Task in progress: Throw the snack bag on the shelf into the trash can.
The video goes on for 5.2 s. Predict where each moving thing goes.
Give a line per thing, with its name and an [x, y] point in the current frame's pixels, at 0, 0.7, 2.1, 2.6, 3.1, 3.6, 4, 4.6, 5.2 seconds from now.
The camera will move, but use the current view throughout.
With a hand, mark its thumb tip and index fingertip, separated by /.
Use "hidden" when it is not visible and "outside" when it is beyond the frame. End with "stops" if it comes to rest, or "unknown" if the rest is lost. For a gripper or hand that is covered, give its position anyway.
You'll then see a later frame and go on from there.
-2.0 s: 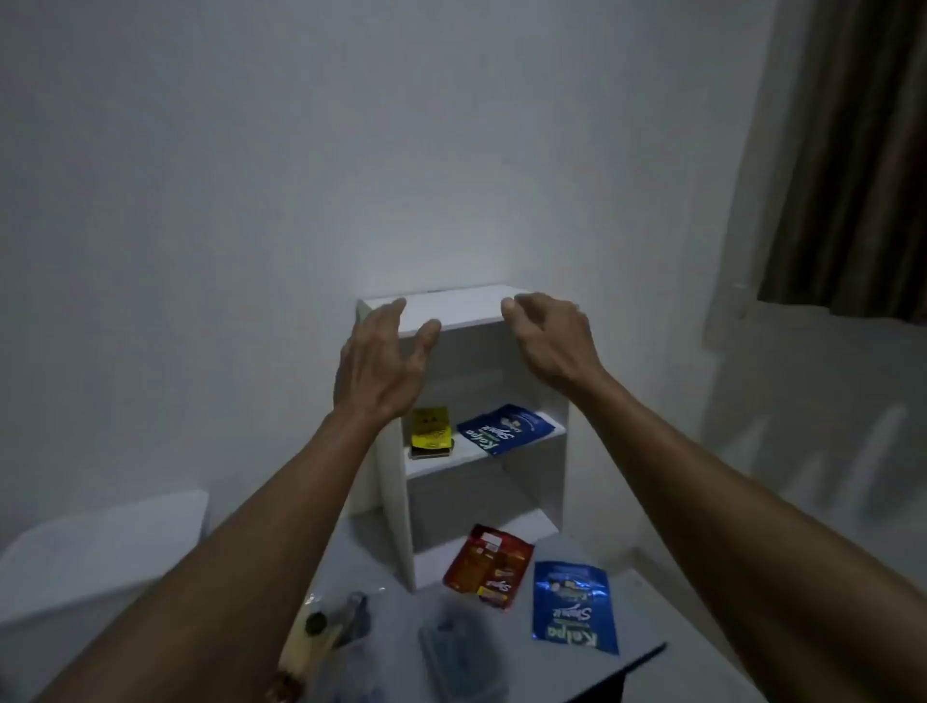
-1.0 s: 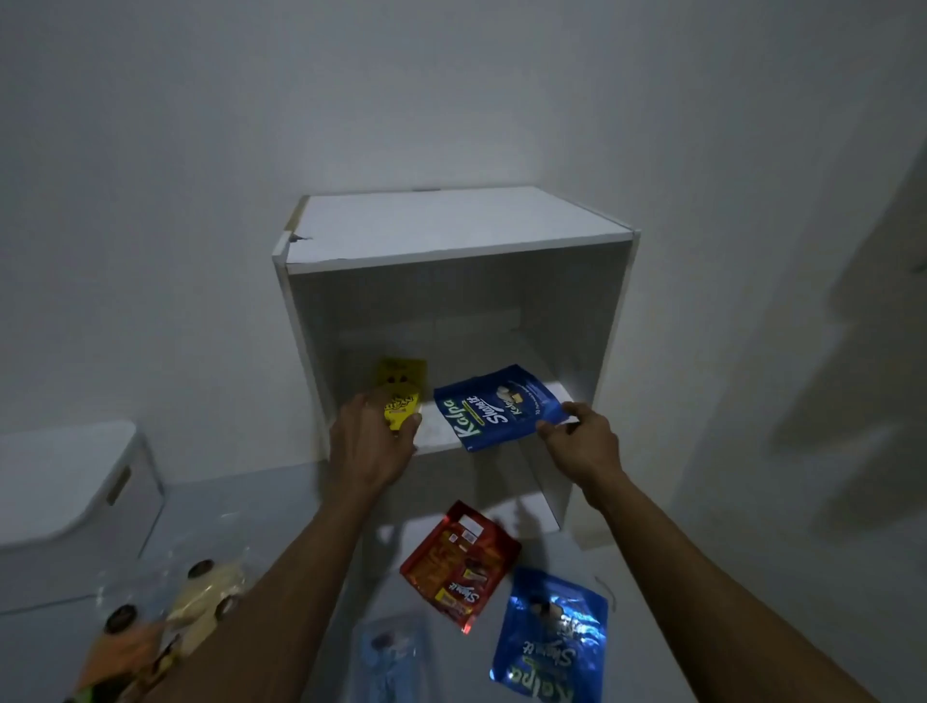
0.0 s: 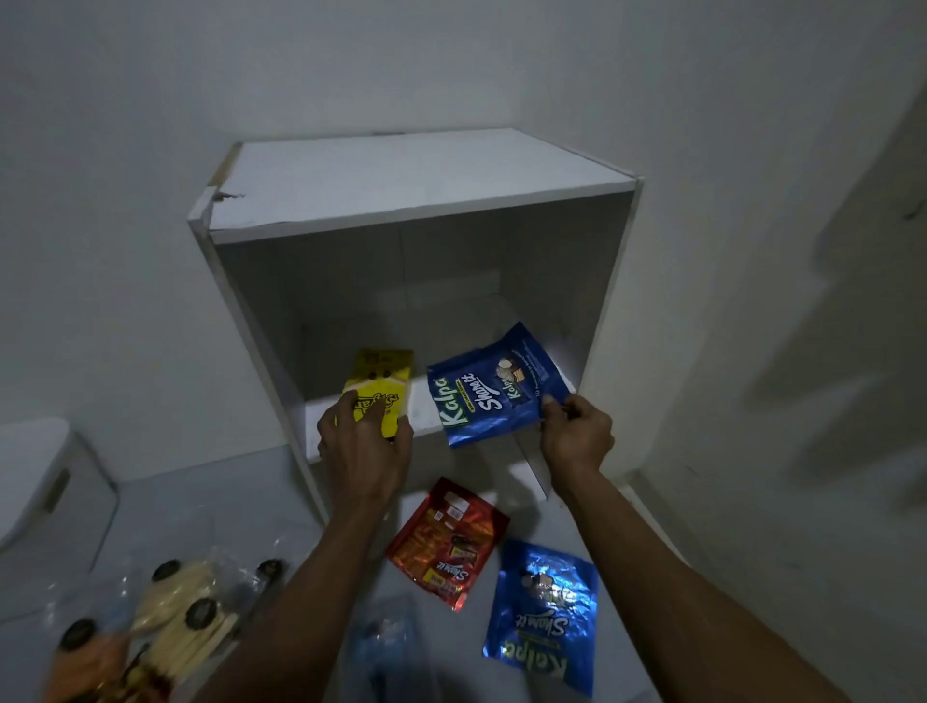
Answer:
yellow snack packet: [378, 390] [541, 578] outside stops
blue Kalpa snack bag: [495, 387] [659, 590] outside stops
red snack bag: [448, 542] [448, 542] [448, 542] [448, 542] [448, 542] [448, 542] [446, 548] [447, 545] [530, 558]
blue Kalpa snack bag: [543, 615] [543, 615] [543, 615] [543, 615] [543, 615] [543, 615] [543, 635] [553, 638] [669, 655]
left hand: [400, 421]/[382, 407] [620, 696]/[600, 669] outside outside [453, 658]/[433, 636] [441, 548]/[417, 550] [428, 536]/[402, 536] [421, 516]/[407, 529] [513, 588]/[511, 587]
right hand: [547, 397]/[547, 408] [845, 684]/[826, 688] outside outside [638, 688]/[648, 677] [577, 583]/[606, 577] [563, 563]/[606, 560] [583, 565]/[593, 579] [747, 681]/[740, 700]

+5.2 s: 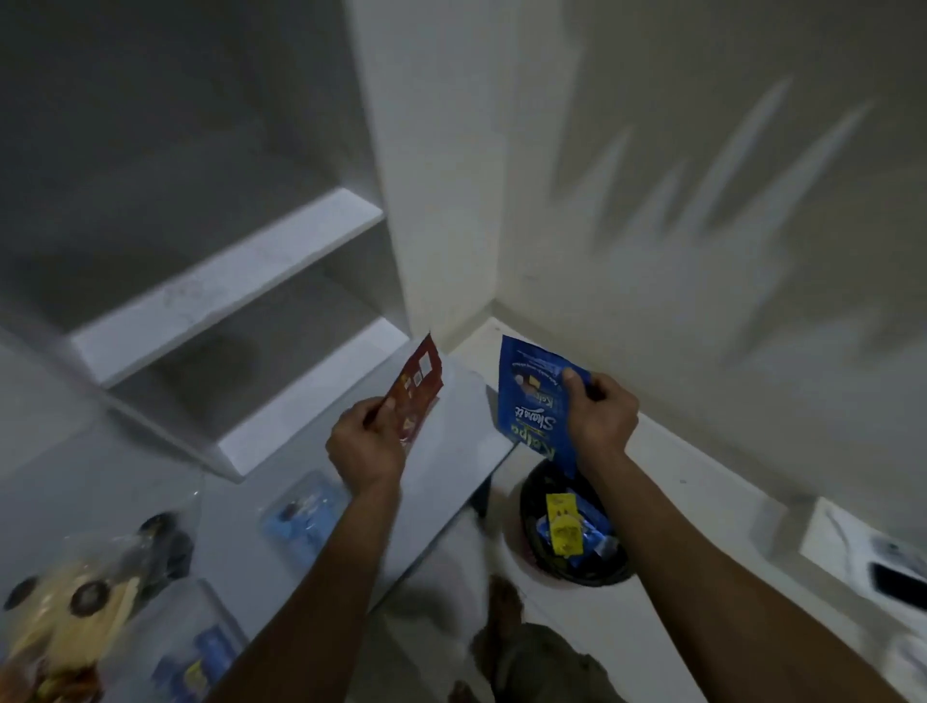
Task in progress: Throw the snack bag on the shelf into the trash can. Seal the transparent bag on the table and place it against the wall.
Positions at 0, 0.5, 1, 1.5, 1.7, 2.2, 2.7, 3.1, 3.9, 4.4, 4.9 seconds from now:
red snack bag: [414, 391] [545, 447] [554, 494] [543, 508] [540, 513] [540, 513] hidden hidden hidden hidden hidden
blue Kalpa snack bag: [539, 404] [646, 473] [626, 532] [573, 534] [573, 534] [573, 534] [573, 534] hidden hidden hidden hidden
small clear bag of thin yellow sticks: [87, 616] [87, 616] [87, 616] [87, 616] [87, 616] [87, 616] [87, 616] [87, 616] [87, 616] [75, 619] outside
left hand: [388, 402]/[387, 403] [571, 429]/[565, 434] [601, 459]/[599, 465] [613, 452]/[593, 449] [610, 443]/[586, 444] [540, 456]/[521, 457] outside outside [44, 569]/[24, 565] [5, 573]/[13, 577] outside
right hand: [570, 369]/[569, 385] [741, 441]/[733, 450] [716, 472]/[712, 474] [672, 457]/[682, 463] [671, 444]/[680, 447] [597, 417]/[602, 413] [325, 692]/[326, 671] outside [122, 544]/[144, 512] [97, 554]/[95, 547] outside

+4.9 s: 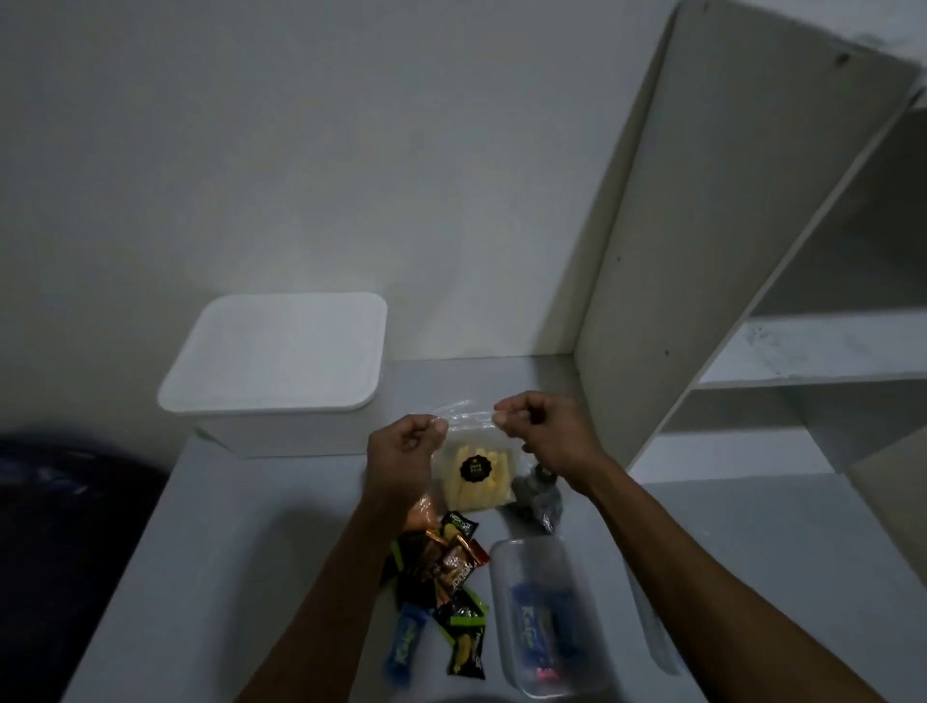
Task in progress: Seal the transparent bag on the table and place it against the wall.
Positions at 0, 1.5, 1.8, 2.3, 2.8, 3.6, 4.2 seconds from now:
small clear bag of thin yellow sticks: [477, 470] [445, 417] [440, 414] [436, 420] [429, 417] [432, 432] [435, 440]
left hand: [441, 425]/[445, 427] [409, 360]/[413, 361] [404, 358]/[408, 359] [395, 361]/[399, 363] [388, 358]/[392, 359] [412, 365]/[417, 372] [419, 376]/[424, 395]
right hand: [498, 420]/[498, 415] [435, 360]/[440, 363] [438, 360]/[444, 362] [449, 364]/[458, 368] [458, 360]/[466, 364] [444, 361]/[448, 381] [436, 391]/[439, 409]

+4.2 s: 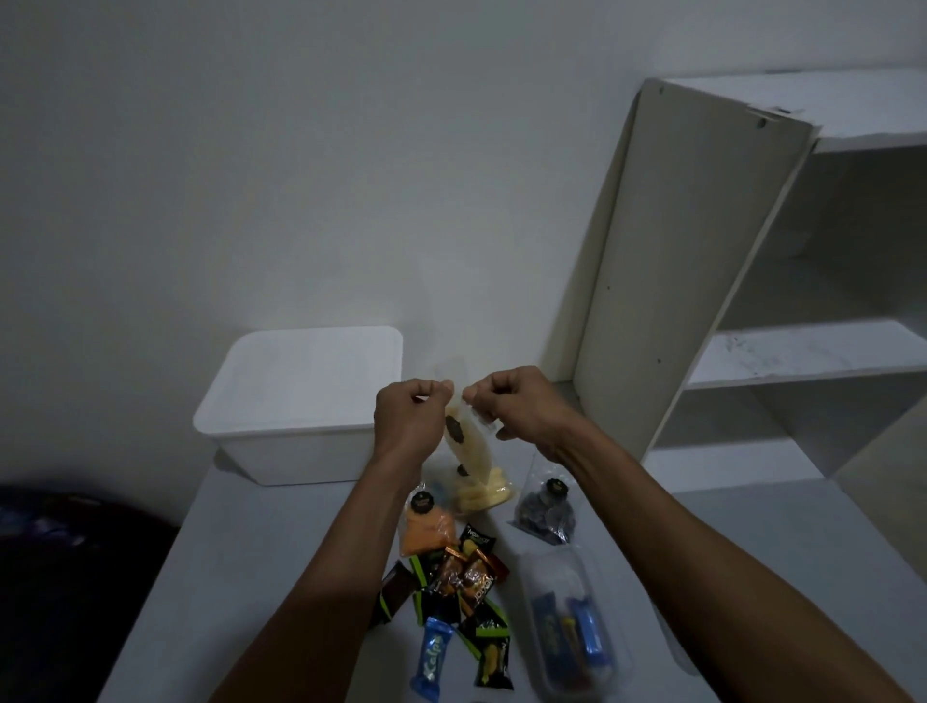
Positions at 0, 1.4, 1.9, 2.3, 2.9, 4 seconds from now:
small clear bag of thin yellow sticks: [465, 435] [480, 488] [490, 405] [467, 369] [460, 366] [456, 369]
left hand: [449, 378]/[455, 394] [458, 446]/[464, 449] [465, 367]/[469, 368] [443, 350]/[442, 348] [437, 352]/[431, 357] [409, 492]/[389, 493]
right hand: [465, 391]/[468, 406] [518, 465]/[518, 467] [518, 370]/[516, 375] [486, 348]/[486, 352] [477, 346]/[481, 351] [440, 484]/[450, 473]

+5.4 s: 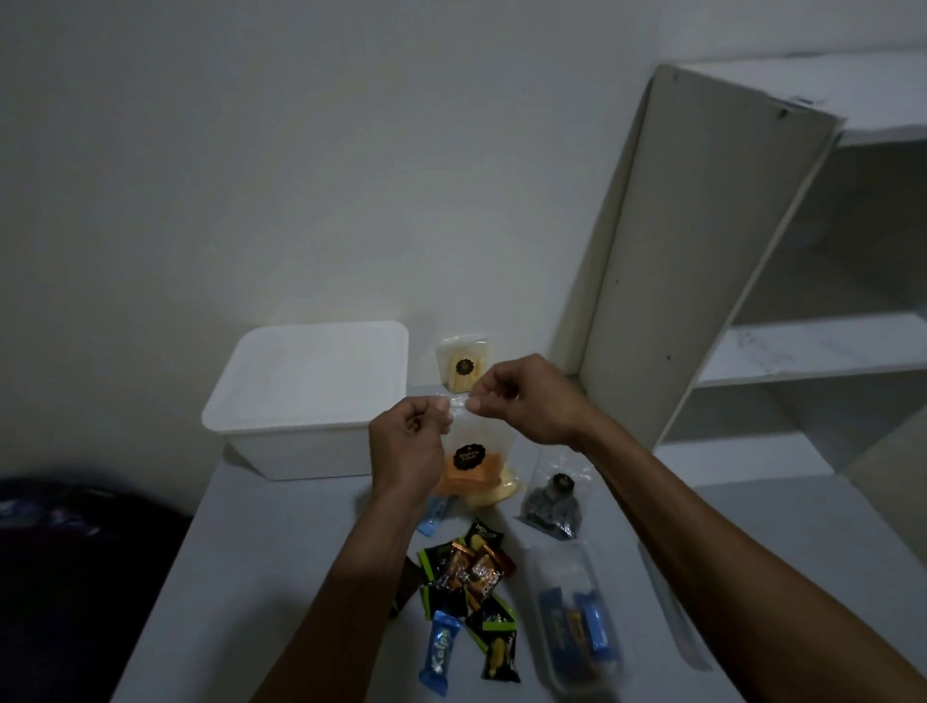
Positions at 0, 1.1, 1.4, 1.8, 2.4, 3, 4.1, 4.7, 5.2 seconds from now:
clear bag of orange snacks: [469, 457] [463, 418] [464, 417] [458, 421] [448, 415] [450, 409] [464, 419] [432, 414] [443, 419]
left hand: [442, 399]/[450, 408] [434, 357]/[440, 364] [434, 357]/[439, 362] [426, 358]/[431, 366] [411, 357]/[416, 360] [412, 350]/[417, 356] [450, 347]/[447, 372] [416, 355]/[427, 378] [429, 371]/[438, 396]
right hand: [466, 402]/[473, 401] [454, 358]/[461, 365] [460, 358]/[468, 365] [468, 361]/[475, 370] [471, 359]/[478, 367] [484, 354]/[490, 360] [465, 370]/[481, 392] [451, 383]/[461, 403] [451, 378]/[453, 394]

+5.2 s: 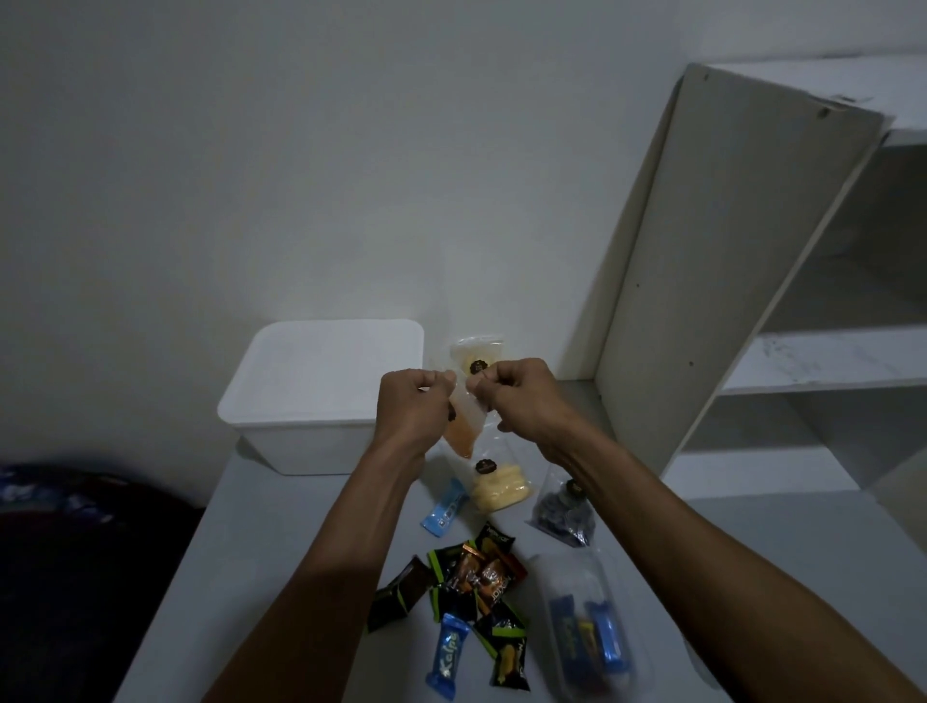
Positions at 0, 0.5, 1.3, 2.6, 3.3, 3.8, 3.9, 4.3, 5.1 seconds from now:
clear bag of orange snacks: [459, 419] [455, 424] [481, 441] [542, 368] stops
clear bag of thick yellow puffs: [494, 480] [494, 480] [494, 480] [494, 480] [494, 480] [494, 480] [491, 479] [493, 457] [484, 467]
left hand: [447, 369]/[456, 395] [443, 380]/[452, 404] [461, 380]/[465, 383] [524, 344]/[525, 343] [509, 350]/[504, 359] [468, 452]/[440, 458] [468, 454]/[444, 460] [468, 442]/[468, 438] [444, 385]/[446, 387]
right hand: [470, 377]/[471, 393] [472, 391]/[467, 404] [523, 407]/[527, 404] [566, 344]/[568, 347] [561, 362]/[567, 360] [501, 443]/[511, 434] [501, 445]/[512, 437] [508, 428]/[510, 431] [524, 396]/[535, 382]

